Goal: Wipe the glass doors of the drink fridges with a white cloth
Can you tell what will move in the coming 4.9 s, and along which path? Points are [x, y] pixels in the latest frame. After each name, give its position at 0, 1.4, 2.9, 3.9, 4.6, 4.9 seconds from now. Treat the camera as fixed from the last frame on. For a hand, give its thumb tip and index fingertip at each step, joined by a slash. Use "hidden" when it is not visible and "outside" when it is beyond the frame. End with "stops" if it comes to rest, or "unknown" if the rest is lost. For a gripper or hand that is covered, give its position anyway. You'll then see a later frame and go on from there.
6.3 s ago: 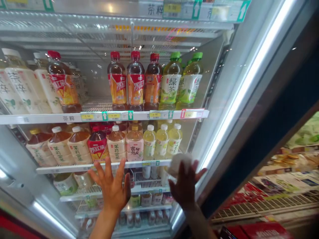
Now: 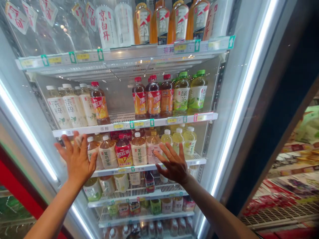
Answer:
white cloth: [78, 141] [139, 120] [147, 155] [136, 125] [82, 122] [83, 140]
left hand: [105, 157]/[96, 143] [156, 142]/[154, 122] [128, 166]/[123, 146] [85, 153]/[78, 139] [72, 163]/[61, 150] [72, 167]/[57, 156]
right hand: [156, 163]/[154, 153] [184, 148]/[197, 135] [154, 164]/[153, 169] [126, 148]/[125, 130] [82, 154]/[72, 135] [87, 161]/[74, 143]

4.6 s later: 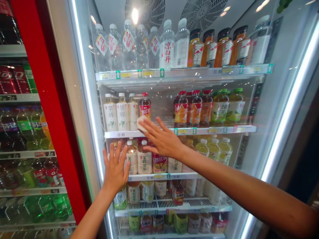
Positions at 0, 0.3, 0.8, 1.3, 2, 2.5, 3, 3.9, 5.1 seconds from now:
white cloth: [143, 123] [140, 140] [177, 142] [218, 159] [253, 171] [231, 169] [200, 180] [144, 166] [230, 133]
left hand: [127, 161]/[126, 147] [125, 165]/[122, 153] [141, 170]/[140, 157] [182, 178]/[187, 165] [207, 186]/[212, 171] [193, 188]/[197, 175] [159, 183]/[160, 170] [130, 186]/[129, 174] [192, 152]/[199, 137]
right hand: [140, 153]/[134, 135] [143, 160]/[134, 143] [163, 161]/[170, 142] [203, 172]/[213, 157] [232, 181]/[247, 168] [216, 184]/[229, 171] [186, 187]/[196, 174] [137, 187]/[137, 172] [221, 147]/[235, 129]

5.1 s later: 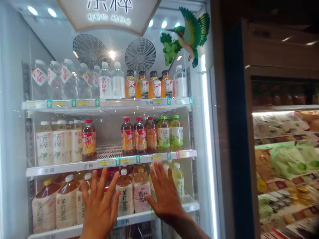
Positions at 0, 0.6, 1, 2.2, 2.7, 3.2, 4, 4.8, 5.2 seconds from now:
white cloth: [157, 165] [169, 136] [113, 134] [58, 103] [93, 129] [169, 114] [162, 139] [109, 151] [85, 153]
left hand: [120, 191]/[118, 175] [109, 170]/[109, 152] [70, 158]/[67, 139] [36, 156]/[26, 135] [74, 148]/[69, 128] [125, 147]/[128, 128] [130, 158]/[135, 139] [77, 175]/[75, 156] [49, 190]/[45, 171]
right hand: [151, 182]/[156, 161] [150, 165]/[160, 142] [108, 158]/[112, 128] [53, 146]/[50, 116] [98, 155]/[90, 126] [154, 144]/[161, 118] [153, 168]/[160, 140] [93, 189]/[98, 158] [62, 198]/[70, 166]

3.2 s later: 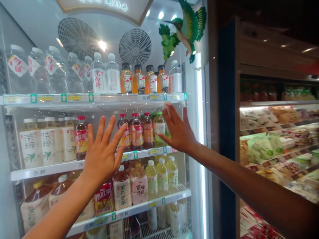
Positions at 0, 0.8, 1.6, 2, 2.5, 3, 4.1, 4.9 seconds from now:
white cloth: [167, 110] [160, 134] [106, 148] [80, 152] [74, 224] [137, 200] [180, 189] [131, 177]
left hand: [123, 144]/[127, 124] [129, 154]/[134, 135] [73, 175]/[70, 155] [40, 193]/[34, 174] [34, 238]/[29, 222] [71, 234]/[71, 219] [137, 217]/[139, 199] [82, 216]/[80, 200]
right hand: [152, 140]/[160, 114] [152, 163]/[159, 135] [91, 188]/[95, 156] [57, 200]/[64, 167] outside/[68, 226] [129, 226]/[129, 204] [165, 202]/[174, 182] [116, 207]/[122, 181]

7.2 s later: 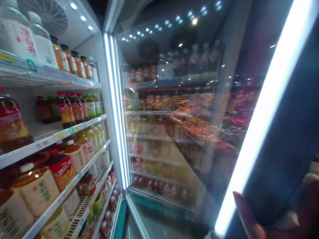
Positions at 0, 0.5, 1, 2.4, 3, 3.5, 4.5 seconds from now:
white cloth: hidden hidden [172, 107] [159, 75] [172, 63] [217, 21] [154, 119]

